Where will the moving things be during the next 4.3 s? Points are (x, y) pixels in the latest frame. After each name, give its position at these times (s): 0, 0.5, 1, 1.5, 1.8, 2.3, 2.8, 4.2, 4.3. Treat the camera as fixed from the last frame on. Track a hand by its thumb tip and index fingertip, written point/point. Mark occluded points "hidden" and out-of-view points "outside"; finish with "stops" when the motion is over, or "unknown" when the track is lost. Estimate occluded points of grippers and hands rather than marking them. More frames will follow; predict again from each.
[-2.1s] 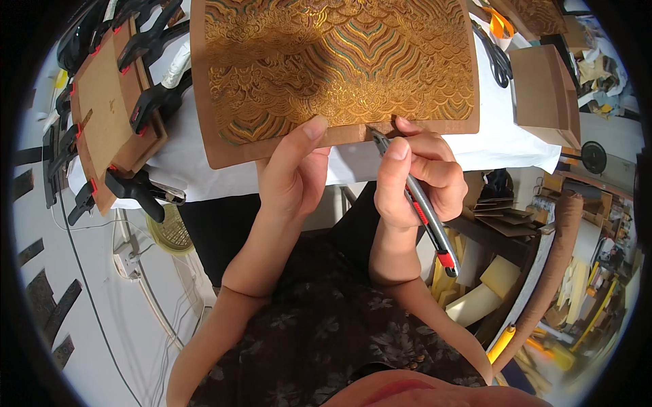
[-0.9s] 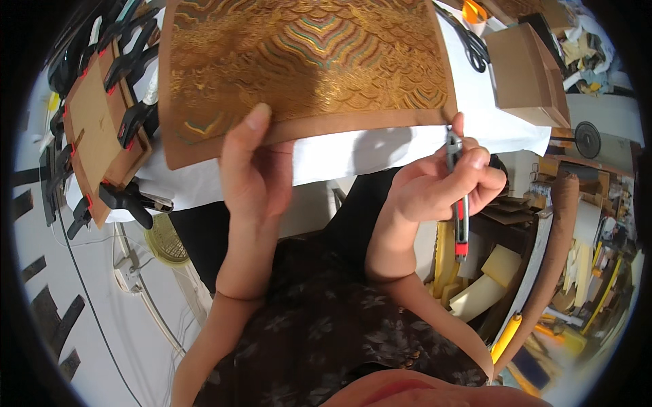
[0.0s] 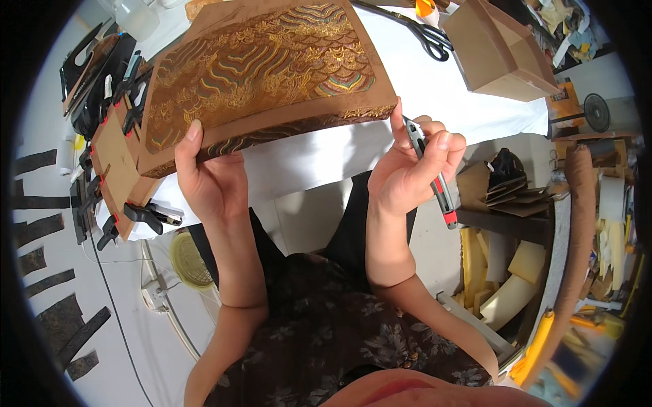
brown box lid with gold brocade: (260, 79) (276, 81) (275, 77) (274, 95) (271, 90) (273, 104) (264, 110) (269, 108) (270, 108)
silver and red utility knife: (432, 171) (444, 171) (438, 168) (434, 143) (408, 147) (435, 174) (357, 192) (359, 205) (359, 206)
left hand: (187, 133)/(189, 100) (175, 151)/(188, 104) (179, 150)/(193, 100) (172, 78)/(203, 52) (202, 120)/(222, 97) (212, 134)/(230, 99) (216, 131)/(233, 101) (221, 137)/(242, 100) (221, 137)/(243, 100)
right hand: (448, 137)/(433, 140) (459, 132)/(451, 139) (448, 124)/(438, 134) (448, 109)/(431, 108) (425, 110)/(407, 108) (461, 144)/(447, 140) (345, 176)/(381, 144) (330, 155)/(357, 174) (330, 155)/(356, 174)

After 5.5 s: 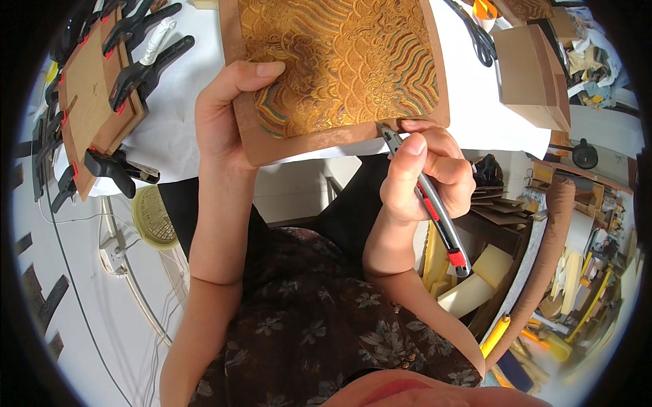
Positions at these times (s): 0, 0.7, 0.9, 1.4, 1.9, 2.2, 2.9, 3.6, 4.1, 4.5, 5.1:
right hand: (408, 131)/(421, 163) (412, 135)/(424, 163) (409, 134)/(422, 165) (410, 135)/(419, 165) (409, 134)/(419, 164) (407, 133)/(418, 163) (408, 133)/(421, 163) (412, 132)/(423, 164) (407, 133)/(421, 164) (408, 132)/(420, 162) (434, 163)/(445, 165)

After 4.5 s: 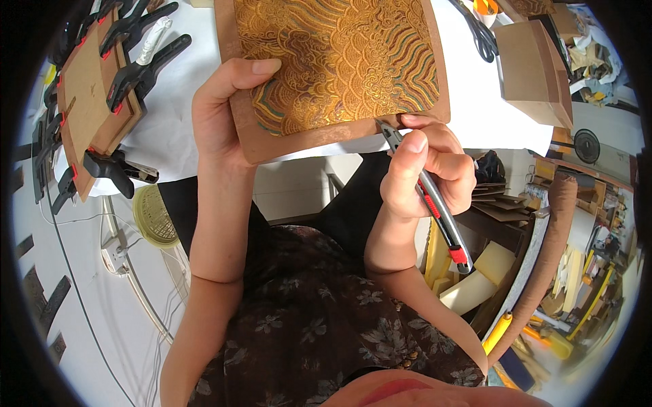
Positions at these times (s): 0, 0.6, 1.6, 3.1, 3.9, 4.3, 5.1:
silver and red utility knife: (429, 196) (432, 195) (398, 209) (408, 198) stops
left hand: (251, 66)/(290, 27) (250, 66)/(293, 27) (273, 63)/(305, 27) (255, 71)/(286, 29) stops
right hand: (408, 128)/(421, 159) (435, 159)/(446, 162) (371, 147)/(412, 153) (388, 145)/(406, 170) (389, 144)/(405, 167) unknown

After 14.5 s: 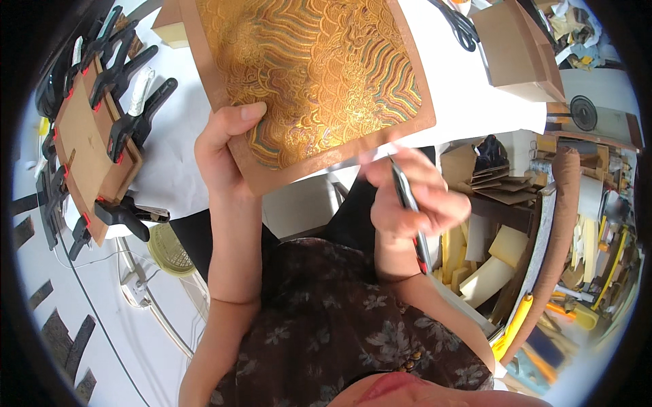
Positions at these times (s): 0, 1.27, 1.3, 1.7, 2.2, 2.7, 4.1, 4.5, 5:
brown box lid with gold brocade: (306, 71) (315, 78) (315, 78) (311, 85) (273, 52) (306, 65) (320, 74) stops
silver and red utility knife: (411, 212) (393, 214) (394, 215) (405, 212) (360, 178) (464, 197) (412, 210) stops
left hand: (247, 111)/(269, 62) (249, 105)/(273, 58) (248, 105)/(272, 59) (269, 113)/(238, 61) (240, 116)/(234, 103) (178, 103)/(205, 73) (256, 113)/(235, 53) (258, 111)/(216, 49) unknown
right hand: (413, 236)/(419, 181) (362, 169)/(386, 180) (362, 168)/(387, 180) (393, 169)/(404, 178) (272, 111)/(301, 128) (497, 160)/(477, 158) (386, 153)/(401, 176) stops

